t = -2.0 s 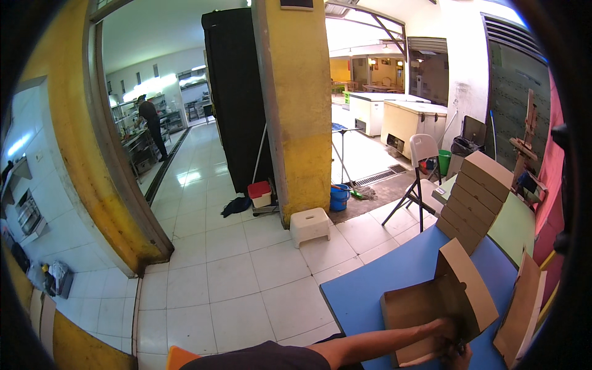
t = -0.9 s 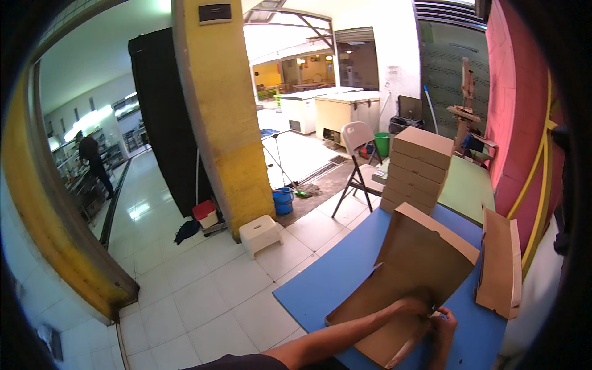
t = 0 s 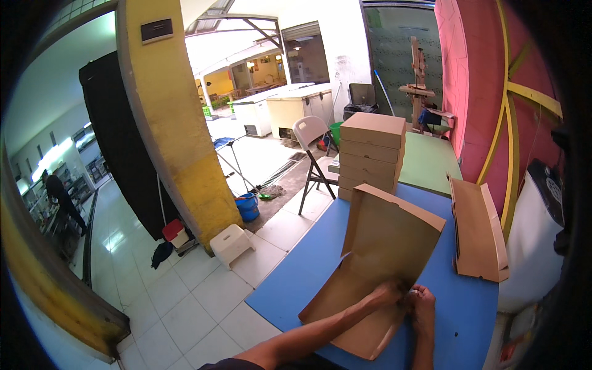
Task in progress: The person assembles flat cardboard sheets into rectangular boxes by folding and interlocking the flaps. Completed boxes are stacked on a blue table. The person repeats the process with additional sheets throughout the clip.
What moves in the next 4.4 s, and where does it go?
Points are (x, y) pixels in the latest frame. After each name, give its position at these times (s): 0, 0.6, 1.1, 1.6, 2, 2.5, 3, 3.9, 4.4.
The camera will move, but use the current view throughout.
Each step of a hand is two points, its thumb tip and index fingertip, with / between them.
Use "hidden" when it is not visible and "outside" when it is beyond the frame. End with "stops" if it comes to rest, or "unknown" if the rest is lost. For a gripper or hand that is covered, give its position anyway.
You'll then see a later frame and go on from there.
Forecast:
brown cardboard box: (377, 272) (372, 275) (375, 271) (382, 279) (395, 288) (400, 280) stops
left hand: (402, 295)/(400, 292) (402, 298)/(402, 295) (403, 297)/(401, 288) (344, 266)/(334, 257) (355, 287)/(358, 279) (352, 301)/(354, 278) (350, 290)/(347, 282) stops
right hand: (409, 292)/(414, 285) (411, 293)/(418, 287) (402, 296)/(411, 285) (418, 294)/(419, 289) (402, 306)/(404, 300) (355, 290)/(354, 292) (351, 292)/(353, 292) (356, 292)/(357, 289) (348, 290)/(350, 286)

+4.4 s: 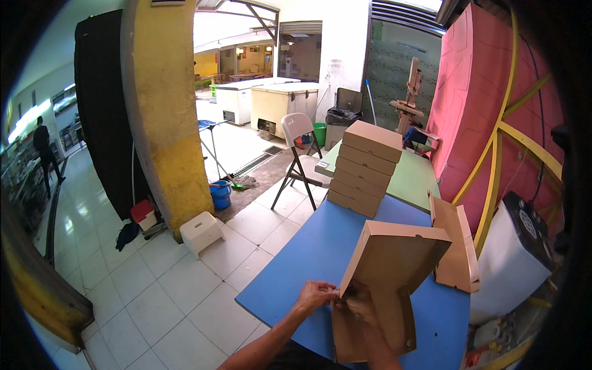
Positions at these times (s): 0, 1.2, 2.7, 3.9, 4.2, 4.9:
brown cardboard box: (384, 285) (374, 291) (345, 306) (328, 284) (327, 281) (331, 285)
left hand: (336, 291)/(334, 287) (329, 286)/(329, 276) (302, 339)/(303, 303) (333, 327)/(333, 317) (320, 310)/(337, 309) (316, 315)/(325, 312)
right hand: (338, 292)/(339, 288) (369, 310)/(371, 304) (367, 342)/(380, 325) (339, 336)/(361, 322) (336, 335)/(358, 318) (350, 325)/(365, 315)

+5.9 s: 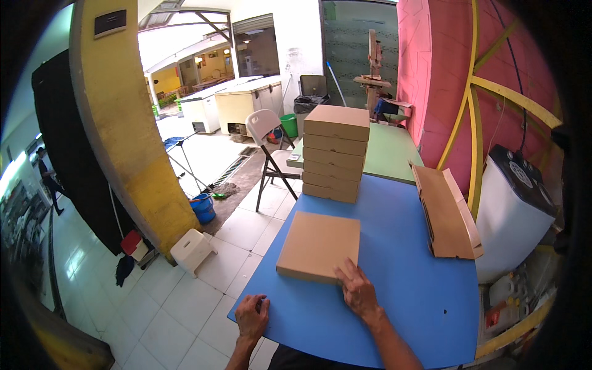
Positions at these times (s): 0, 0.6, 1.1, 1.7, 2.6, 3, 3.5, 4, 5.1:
brown cardboard box: (319, 247) (322, 213) stops
flat cardboard box sheet: (446, 212) (446, 212) (446, 212) (449, 210) (450, 203) (469, 174) (382, 332) (374, 320) outside
left hand: (267, 301)/(264, 297) (266, 303)/(264, 301) (261, 302)/(261, 301) (260, 301)/(259, 300) (262, 302)/(261, 300) (263, 301)/(261, 300) (258, 300)/(258, 297) (255, 294)/(256, 290) (386, 311)/(389, 289)
right hand: (347, 283)/(337, 267) (345, 242)/(336, 228) (374, 240)/(392, 221) (429, 228)/(432, 234) (465, 202)/(466, 202) (497, 225)/(497, 222) (457, 344)/(478, 328) (460, 308)/(467, 304) (413, 308)/(422, 286)

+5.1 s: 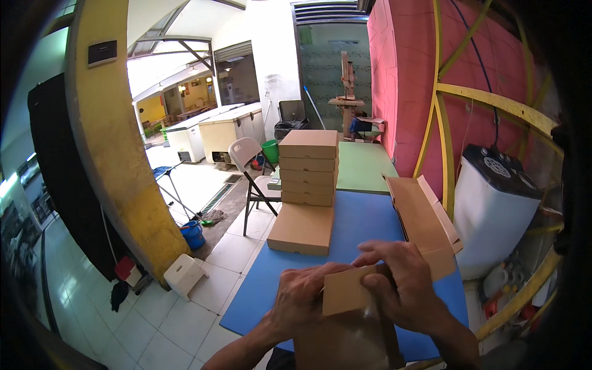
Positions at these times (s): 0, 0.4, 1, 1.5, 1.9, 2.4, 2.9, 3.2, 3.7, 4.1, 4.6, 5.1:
flat cardboard box sheet: (347, 328) (355, 331) (304, 315) (330, 312) (338, 317) (341, 315) (343, 299) (340, 305) (347, 314) (344, 308) (343, 299) (353, 277)
left hand: (346, 288)/(346, 268) (339, 273)/(344, 260) (237, 284)/(238, 278) (215, 284)/(218, 266) (240, 292)/(253, 280) (244, 272)/(249, 268) (195, 262)/(259, 269) (249, 299)/(270, 287) (255, 283)/(277, 283) (259, 296)/(276, 289) (266, 297)/(287, 295) (275, 292)/(293, 294)
right hand: (367, 280)/(373, 262) (353, 273)/(361, 258) (397, 274)/(398, 269) (409, 294)/(417, 274) (426, 279)/(428, 273) (442, 318)/(440, 302) (441, 239)/(438, 240) (442, 237)/(431, 246) (436, 298)/(428, 295) (426, 290)/(412, 297) (416, 294)/(408, 313) (416, 293)/(403, 300)

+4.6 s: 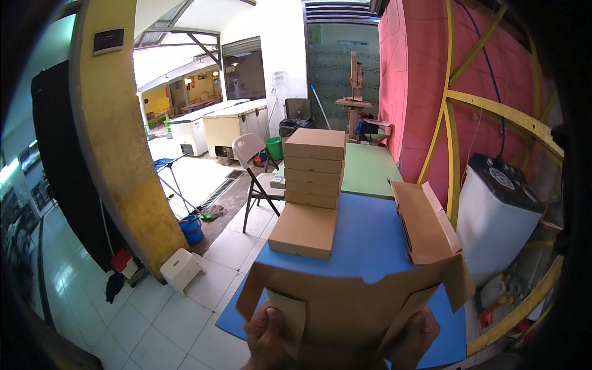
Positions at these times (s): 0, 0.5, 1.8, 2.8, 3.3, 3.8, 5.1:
flat cardboard box sheet: (350, 316) (360, 293) (363, 283) (364, 295) (359, 310) (357, 305) (363, 301)
left hand: (268, 308)/(289, 306) (277, 303)/(295, 305) (294, 307)/(306, 302) (322, 297)/(325, 311) (326, 296)/(331, 307) (320, 306)/(321, 315) (321, 334)/(323, 341)
right hand: (420, 310)/(410, 328) (420, 308)/(407, 314) (403, 315)/(405, 311) (401, 311)/(394, 320) (399, 323)/(391, 328) (392, 334)/(383, 334) (389, 354)/(385, 359)

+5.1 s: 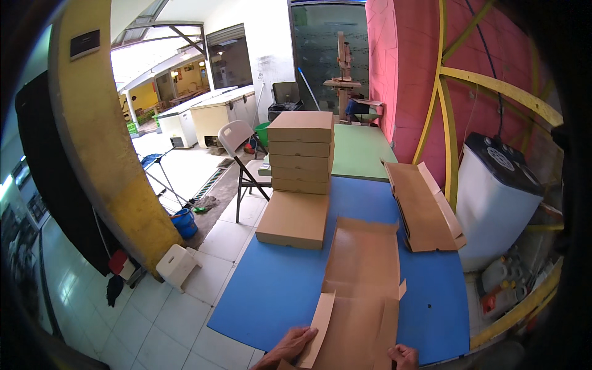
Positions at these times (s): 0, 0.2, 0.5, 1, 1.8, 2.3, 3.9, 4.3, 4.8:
flat cardboard box sheet: (360, 294) (362, 293) (362, 291) (362, 289) (360, 288) (364, 285) (514, 312) (428, 330) (354, 330)
left hand: (316, 331)/(319, 337) (315, 339)/(319, 344) (312, 335)/(317, 342) (309, 338)/(311, 343) (308, 349)/(312, 353) (317, 354)/outside (439, 355)/(456, 277) (403, 296)/(407, 258) (315, 296)/(331, 280)
right hand: (388, 348)/(385, 353) (388, 349)/(385, 352) (387, 352)/(389, 357) (387, 356)/(382, 354) (381, 363)/(375, 365) (385, 365)/(385, 358) unknown

